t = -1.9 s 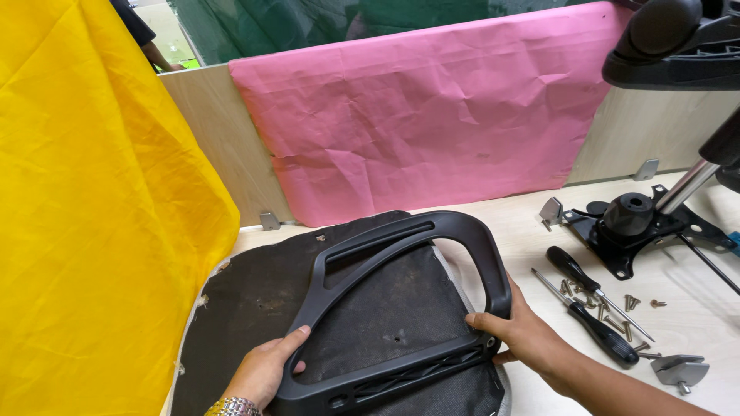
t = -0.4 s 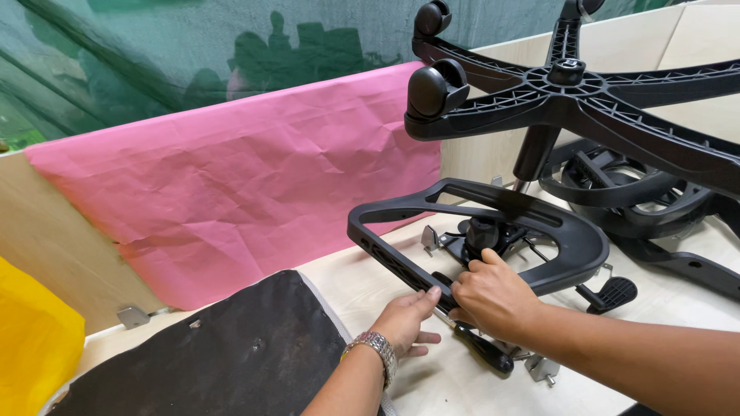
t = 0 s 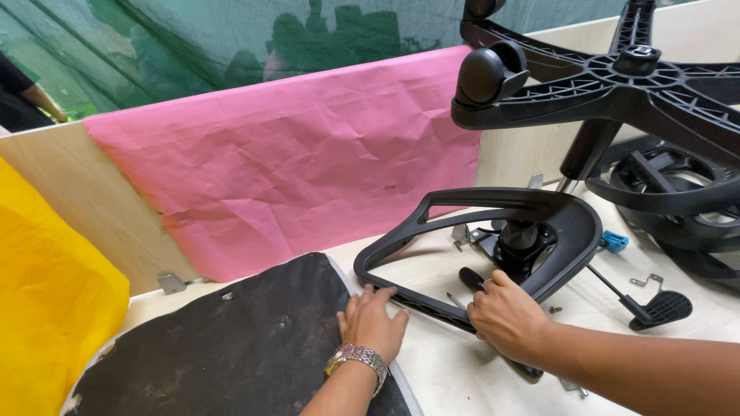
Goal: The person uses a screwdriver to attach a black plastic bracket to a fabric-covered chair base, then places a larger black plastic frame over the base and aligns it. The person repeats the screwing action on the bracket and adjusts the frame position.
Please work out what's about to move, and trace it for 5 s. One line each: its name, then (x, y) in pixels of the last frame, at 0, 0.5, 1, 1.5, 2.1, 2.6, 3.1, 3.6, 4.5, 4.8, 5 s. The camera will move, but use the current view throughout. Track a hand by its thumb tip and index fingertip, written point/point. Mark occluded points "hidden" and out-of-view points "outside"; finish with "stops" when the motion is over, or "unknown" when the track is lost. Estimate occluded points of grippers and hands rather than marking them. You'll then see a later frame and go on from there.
black plastic loop armrest: (480, 260) (474, 257) (489, 253) (383, 317) (370, 350) (374, 359) (292, 365) (285, 361) (300, 349) stops
chair seat with black fabric underside: (237, 352) (234, 375) (243, 380) (241, 412) outside (280, 399) (263, 414) stops
left hand: (406, 313)/(391, 289) (388, 337)/(360, 316) (350, 340)/(342, 324) (172, 402)/(161, 381) outside/(106, 392) (204, 383)/(189, 353) (181, 378)/(151, 343) (226, 404)/(231, 392) outside outside outside
right hand: (484, 332)/(496, 315) (485, 331)/(491, 320) (477, 339)/(492, 321) (317, 412)/(342, 392) outside outside outside outside outside outside outside

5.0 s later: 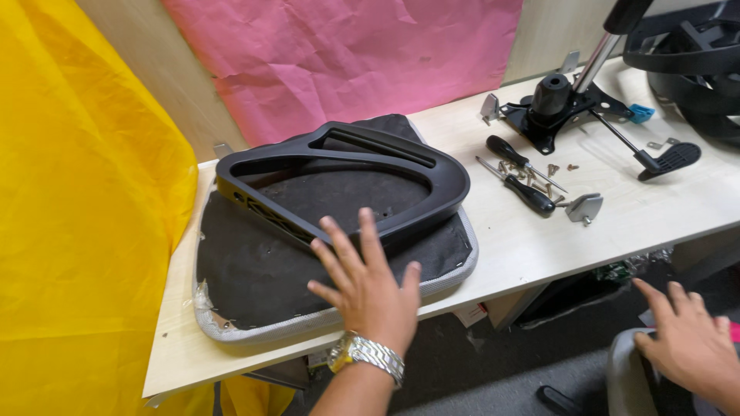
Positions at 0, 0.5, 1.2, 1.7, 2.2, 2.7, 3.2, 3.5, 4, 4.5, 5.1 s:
black plastic loop armrest: hidden outside outside outside (525, 167) (263, 186) (267, 177) (277, 172) (255, 172) (281, 151) (281, 151)
left hand: (420, 266)/(369, 207) (574, 311)/(581, 276) (678, 403)/(668, 362) (629, 339)/(583, 325) (396, 192)/(376, 214) (236, 216)/(230, 245) (248, 201)/(235, 194) (264, 184)/(246, 166) (308, 200)/(303, 188) (474, 215)/(482, 201) (721, 314)/outside
right hand: (640, 339)/(646, 283) outside outside outside/(608, 380) (420, 286)/(393, 236) (260, 265)/(230, 240) (311, 268)/(277, 214) (327, 260)/(313, 193) (363, 277)/(349, 207) (470, 293)/(465, 245) outside

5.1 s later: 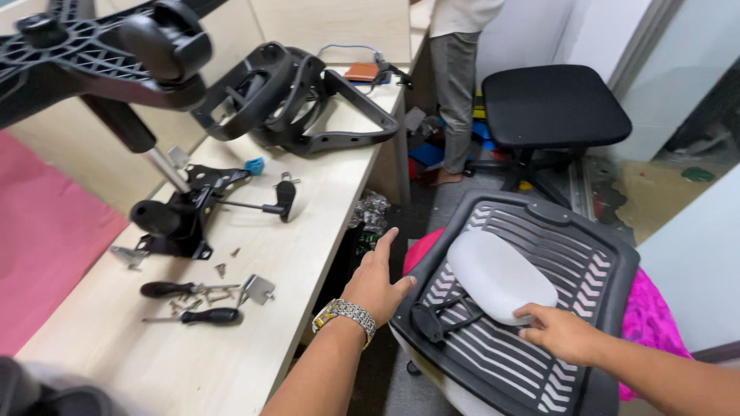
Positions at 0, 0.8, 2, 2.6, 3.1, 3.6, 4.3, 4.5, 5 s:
light gray mesh headrest: (499, 277) (475, 267) (471, 251) (462, 266) (470, 274) (470, 274) hidden hidden hidden
left hand: (413, 281)/(392, 227) (457, 280)/(440, 252) (464, 262)/(442, 272) (450, 268)/(423, 281) (414, 327)/(387, 308) outside outside outside outside
right hand: (523, 337)/(517, 318) (514, 294)/(509, 303) (572, 323)/(600, 325) (529, 309)/(548, 276) (457, 310)/(451, 279) outside outside (26, 414)/(58, 355) outside

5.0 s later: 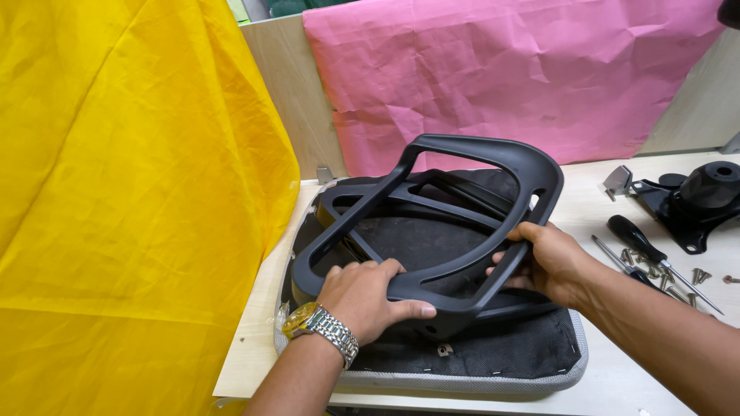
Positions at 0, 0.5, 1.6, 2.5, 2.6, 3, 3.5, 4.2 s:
black plastic loop armrest: (434, 237) (434, 237) (423, 246) (485, 264) (491, 273) (519, 292) (499, 293) (477, 282)
black plastic loop armrest: (430, 231) (326, 258) (280, 250) (296, 263) (297, 264) (303, 260) (290, 269) (316, 312)
left hand: (434, 312)/(399, 276) (407, 282)/(382, 295) (302, 237)/(333, 270) (353, 261)/(343, 277) (359, 267)/(340, 272) (347, 262)/(341, 266) (355, 270)/(338, 248) (394, 408)/(378, 332)
right hand: (512, 229)/(501, 237) (378, 221)/(383, 202) (360, 274)/(383, 266) (407, 263)/(439, 264) (405, 263)/(437, 272) (418, 276)/(442, 274) (392, 289)/(401, 299) (358, 324)/(377, 320)

